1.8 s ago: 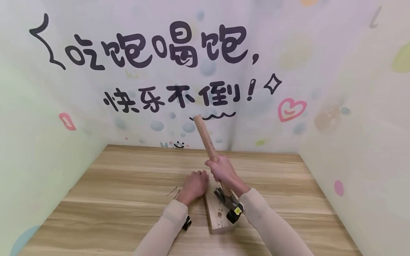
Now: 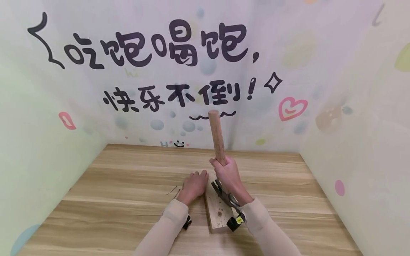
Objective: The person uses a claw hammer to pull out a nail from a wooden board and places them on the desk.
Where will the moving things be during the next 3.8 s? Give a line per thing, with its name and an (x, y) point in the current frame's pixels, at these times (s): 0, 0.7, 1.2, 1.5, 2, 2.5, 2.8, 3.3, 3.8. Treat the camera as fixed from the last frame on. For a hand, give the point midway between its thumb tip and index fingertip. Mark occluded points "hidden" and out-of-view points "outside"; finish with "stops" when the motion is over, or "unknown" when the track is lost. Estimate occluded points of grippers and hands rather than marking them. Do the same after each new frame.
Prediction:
claw hammer with wooden handle: (223, 169) (232, 173) (236, 174) (236, 176) (237, 175) (240, 170) stops
left hand: (206, 176) (207, 174) (207, 174) (207, 175) (207, 175) (205, 173) (206, 176) (213, 181) (215, 186)
right hand: (211, 162) (221, 167) (224, 168) (225, 170) (225, 169) (229, 164) (232, 163) (235, 162) (232, 165)

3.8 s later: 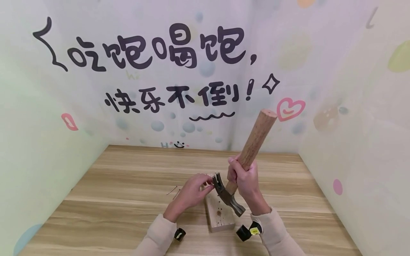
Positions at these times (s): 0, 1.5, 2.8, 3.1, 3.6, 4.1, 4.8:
claw hammer with wooden handle: (240, 169) (234, 177) (233, 178) (233, 179) (233, 179) (235, 179) (255, 181)
thin metal nail: (215, 178) (177, 179) hidden hidden hidden (169, 188) (169, 188)
left hand: (214, 185) (178, 181) (168, 187) (169, 187) (184, 180) (211, 172) (216, 174)
right hand: (230, 164) (223, 169) (221, 173) (221, 174) (222, 174) (224, 173) (247, 171)

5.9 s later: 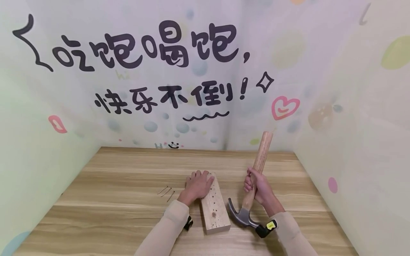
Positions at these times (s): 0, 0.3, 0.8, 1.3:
right hand: (248, 171) (250, 168) (253, 169) (257, 173)

